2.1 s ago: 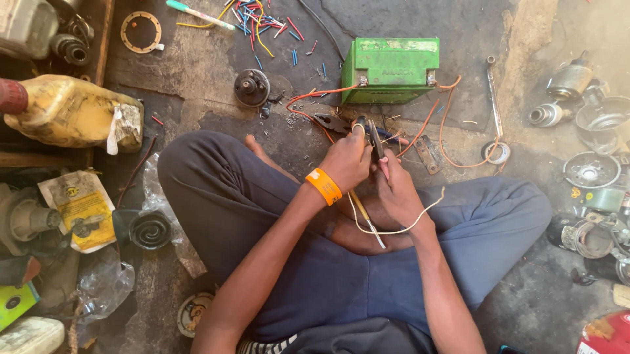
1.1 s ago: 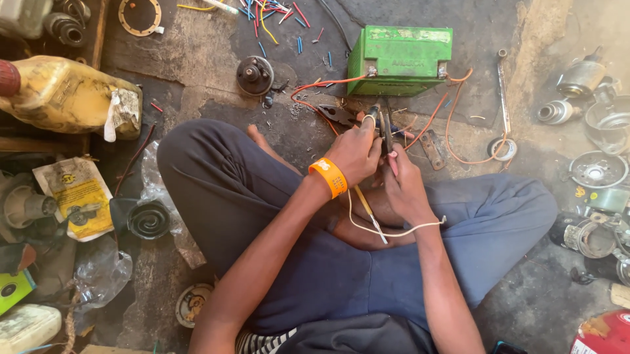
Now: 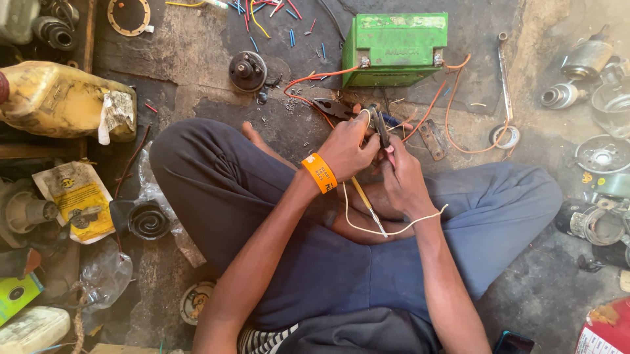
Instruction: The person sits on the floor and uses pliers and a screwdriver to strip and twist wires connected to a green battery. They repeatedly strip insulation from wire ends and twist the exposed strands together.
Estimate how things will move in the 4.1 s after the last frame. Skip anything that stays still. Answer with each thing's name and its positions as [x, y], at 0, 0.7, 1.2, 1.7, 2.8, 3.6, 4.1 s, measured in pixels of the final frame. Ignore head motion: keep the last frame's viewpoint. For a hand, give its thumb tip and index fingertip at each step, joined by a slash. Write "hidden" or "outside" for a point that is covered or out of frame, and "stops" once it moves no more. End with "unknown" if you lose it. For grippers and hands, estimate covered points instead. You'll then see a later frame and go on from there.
needle-nose pliers with pink handles: [383, 135] [389, 137] [396, 128] [401, 125] [382, 144] [378, 141] [378, 139]
white wire with small black connector: [349, 223] [349, 226] [357, 222] [363, 222] [338, 220] [326, 198] [344, 224]
left hand: [377, 135]/[368, 129] [381, 140]/[367, 137] [391, 134]/[377, 136] [390, 137]/[379, 140] [357, 131]/[354, 147] [362, 133]/[365, 144] [367, 138]/[363, 150]
right hand: [385, 158]/[379, 142] [388, 154]/[386, 143] [394, 144]/[402, 125] [408, 139]/[415, 127] [384, 159]/[385, 144] [379, 157]/[377, 140] [379, 156]/[381, 137]

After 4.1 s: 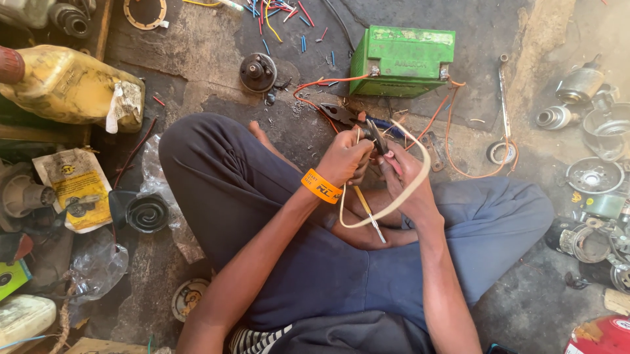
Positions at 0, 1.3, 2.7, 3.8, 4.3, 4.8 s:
needle-nose pliers with pink handles: [381, 145] [380, 129] [386, 139] [380, 154] [371, 157] [370, 155]
white wire with small black connector: [345, 225] [388, 172] [372, 229] [323, 183] [340, 236] [342, 240]
left hand: [371, 142]/[367, 154] [332, 102]/[349, 100] [380, 146]/[366, 155] [367, 158]/[374, 176] [365, 155]/[359, 162] [356, 165]/[347, 167]
right hand: [382, 160]/[384, 142] [378, 147]/[384, 142] [383, 149]/[388, 138] [375, 171]/[376, 144] [371, 170]/[370, 160] [374, 169]/[373, 149]

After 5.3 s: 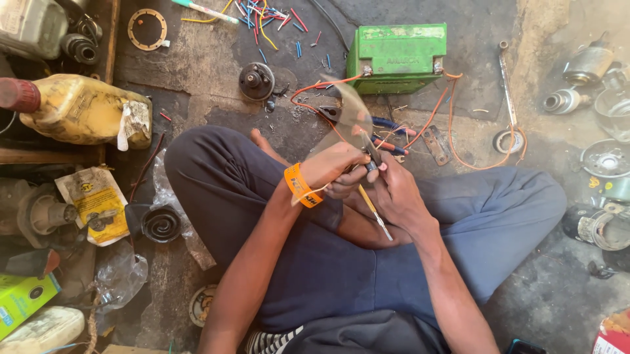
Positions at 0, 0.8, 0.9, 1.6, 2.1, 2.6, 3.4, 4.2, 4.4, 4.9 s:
needle-nose pliers with pink handles: [375, 156] [364, 159] [364, 159] [370, 147] [512, 113] [390, 163] [376, 160] [376, 154] [378, 154] [371, 163]
white wire with small black connector: [300, 197] [354, 242] [339, 238] [353, 237] [365, 323] [332, 258] [287, 201] [369, 246] [375, 252] [355, 259]
left hand: [364, 159]/[354, 178] [360, 158]/[357, 170] [357, 163]/[356, 180] [367, 153]/[355, 160] [384, 219]/[381, 226] [356, 161]/[365, 184] [365, 160]/[373, 182] [371, 159]/[365, 168] [374, 159]/[369, 168] [372, 174]/[357, 181]
right hand: [374, 173]/[374, 164] [369, 174]/[367, 155] [372, 173]/[367, 153] [373, 160]/[375, 143] [504, 105]/[497, 108] [390, 176]/[378, 156] [377, 182]/[370, 157] [374, 167]/[379, 145] [377, 167]/[381, 146] [372, 175]/[375, 162]

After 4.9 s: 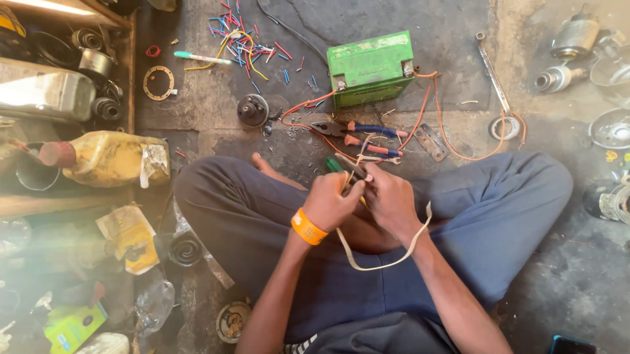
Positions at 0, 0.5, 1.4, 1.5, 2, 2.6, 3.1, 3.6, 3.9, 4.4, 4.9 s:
needle-nose pliers with pink handles: [360, 173] [363, 170] [369, 171] [369, 170] [367, 172] [370, 167] [392, 162] [411, 176] [390, 221] [366, 282] [389, 325]
white wire with small black connector: [355, 266] [337, 250] [347, 247] [340, 251] [322, 237] [358, 259] [392, 275] [353, 311] [294, 328] [273, 347] outside
left hand: [361, 183]/[350, 192] [359, 174]/[339, 179] [338, 160]/[337, 183] [341, 163]/[347, 184] [352, 171]/[362, 188] [365, 166]/[361, 178] [379, 184]/[375, 197] [362, 189]/[378, 211] [357, 214]/[372, 243] [355, 278]/[359, 312] [370, 327]/[360, 314]
right hand: [364, 184]/[364, 172] [363, 180]/[365, 169] [376, 184]/[367, 160] [374, 182]/[367, 159] [372, 184]/[363, 160] [372, 176]/[372, 159] [394, 162]/[392, 157] [404, 182]/[401, 164] [395, 235]/[377, 205] [376, 299]/[351, 264] [390, 345]/[385, 326]

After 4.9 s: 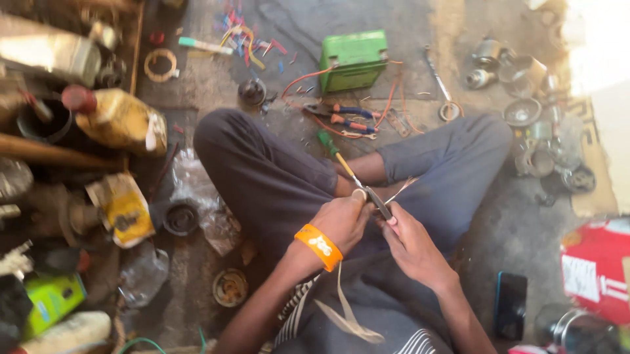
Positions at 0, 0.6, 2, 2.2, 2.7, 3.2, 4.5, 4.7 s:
needle-nose pliers with pink handles: [384, 209] [450, 185] [423, 200] [416, 202] [398, 190] [441, 182] [380, 193] [384, 185]
white wire with small black connector: [342, 295] [345, 195] [330, 311] [315, 305] [313, 296] [285, 248] [308, 265] [323, 256]
left hand: [372, 202]/[362, 203] [381, 182]/[404, 173] [415, 205]/[397, 205] [403, 209]/[397, 204] [386, 195]/[376, 195] [358, 177]/[354, 188] [377, 192]/[365, 193] [378, 185]/[367, 188]
right hand: [386, 225]/[381, 212] [437, 199]/[435, 186] [429, 219]/[431, 206] [423, 218]/[424, 199] [402, 209]/[403, 194] [445, 187]/[436, 183] [382, 203]/[390, 188] [384, 195]/[398, 181]

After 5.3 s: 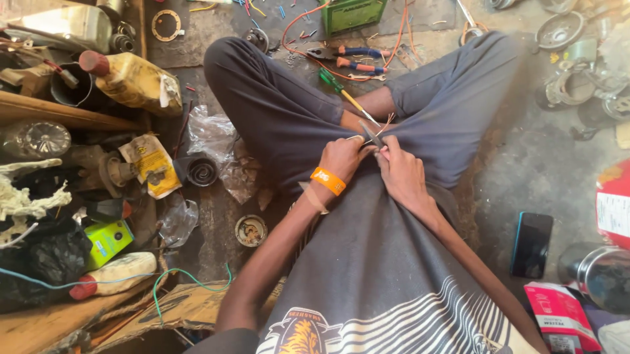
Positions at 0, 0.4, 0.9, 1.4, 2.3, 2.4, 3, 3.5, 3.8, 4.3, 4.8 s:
needle-nose pliers with pink handles: [378, 143] [380, 140] [393, 70] [372, 39] [407, 18] [417, 14] [367, 38] [359, 32] [359, 32] [361, 34] [359, 40]
white wire with small black connector: [323, 210] [354, 212] [335, 158] [331, 126] [306, 111] [307, 108] [301, 89] [307, 91] [309, 95] [315, 104] [316, 105]
left hand: [375, 146]/[358, 148] [376, 143]/[356, 147] [386, 75]/[360, 82] [365, 49]/[362, 67] [347, 35]/[361, 48] [344, 30]/[357, 45] [330, 15]/[346, 27] [334, 20]/[349, 35] [340, 27]/[353, 43] [351, 39]/[358, 56] [351, 40]/[358, 57]
right hand: [377, 153]/[383, 144] [379, 151]/[382, 140] [385, 86]/[385, 80] [365, 42]/[376, 43] [421, 3]/[403, 16] [424, 3]/[413, 6] [373, 56]/[368, 48] [367, 43]/[364, 39] [368, 42]/[367, 38] [355, 47]/[369, 41] [358, 55]/[369, 45]

